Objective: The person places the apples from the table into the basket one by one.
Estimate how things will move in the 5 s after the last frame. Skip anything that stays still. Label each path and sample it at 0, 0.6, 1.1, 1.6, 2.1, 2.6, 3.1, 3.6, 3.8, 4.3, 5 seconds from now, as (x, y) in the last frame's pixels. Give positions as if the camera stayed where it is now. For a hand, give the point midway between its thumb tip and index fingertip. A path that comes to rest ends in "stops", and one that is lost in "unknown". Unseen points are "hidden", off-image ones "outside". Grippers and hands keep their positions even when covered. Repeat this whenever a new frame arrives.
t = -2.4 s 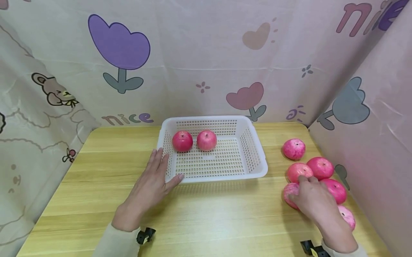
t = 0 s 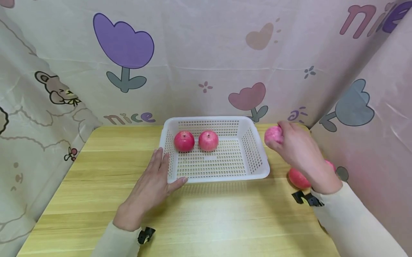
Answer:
pale pink mottled apple: (274, 136) (236, 130) (233, 138) (231, 139) (232, 140) stops
right hand: (271, 133) (230, 126) (225, 134) (223, 133) (223, 136) (226, 136) (227, 137) (227, 137) (227, 137) (226, 135) (213, 137)

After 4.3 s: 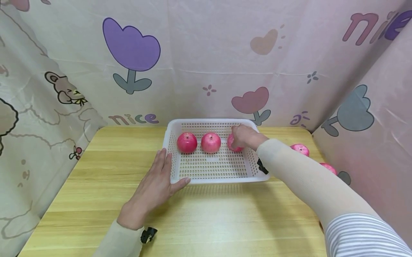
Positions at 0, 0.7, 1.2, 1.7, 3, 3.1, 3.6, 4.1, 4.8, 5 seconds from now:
right hand: (229, 138) (216, 139) (207, 140) (217, 133) (268, 132) (273, 132) (293, 131) (294, 142) (291, 148) (289, 149)

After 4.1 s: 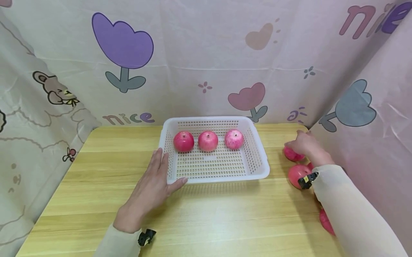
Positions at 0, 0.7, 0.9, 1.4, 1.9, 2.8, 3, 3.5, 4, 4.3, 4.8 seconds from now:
deep pink streaked apple: (294, 151) (293, 150) (292, 150) (284, 151) (283, 151) (259, 118) (242, 118) (207, 136) (196, 147) (195, 151) (195, 154)
right hand: (292, 138) (289, 145) (287, 146) (278, 145) (280, 146) (254, 116) (237, 116) (200, 134) (189, 149) (188, 152) (187, 154)

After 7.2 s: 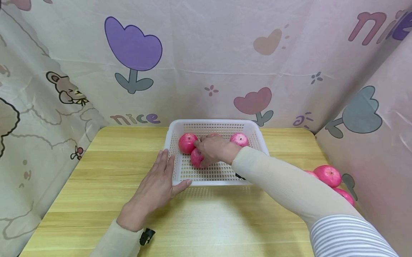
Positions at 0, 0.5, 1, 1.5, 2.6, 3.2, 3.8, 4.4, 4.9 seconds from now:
orange-pink apple: (311, 175) (311, 175) (311, 175) (311, 175) hidden (303, 179) (298, 176) (288, 168) (287, 168)
right hand: (193, 156) (199, 150) (213, 142) (225, 144) (285, 151) (297, 169) (294, 172) (283, 163) (284, 165)

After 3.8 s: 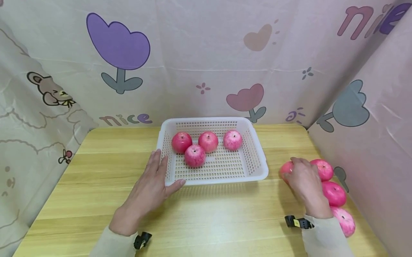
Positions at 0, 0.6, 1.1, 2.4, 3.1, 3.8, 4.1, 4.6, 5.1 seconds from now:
orange-pink apple: (290, 172) (281, 165) (280, 165) (232, 141) (223, 152) stops
right hand: (287, 168) (277, 160) (277, 162) (227, 139) (216, 151) (217, 154) stops

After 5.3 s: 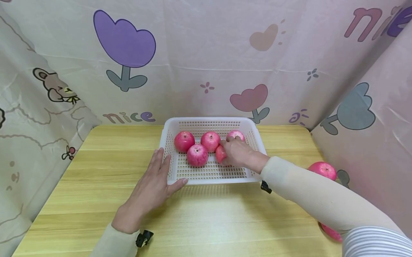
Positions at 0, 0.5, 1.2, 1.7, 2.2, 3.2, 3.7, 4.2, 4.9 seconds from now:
right hand: (216, 155) (216, 154) (217, 154) (217, 155) (217, 153) (242, 137) (272, 135) (302, 146) (315, 162)

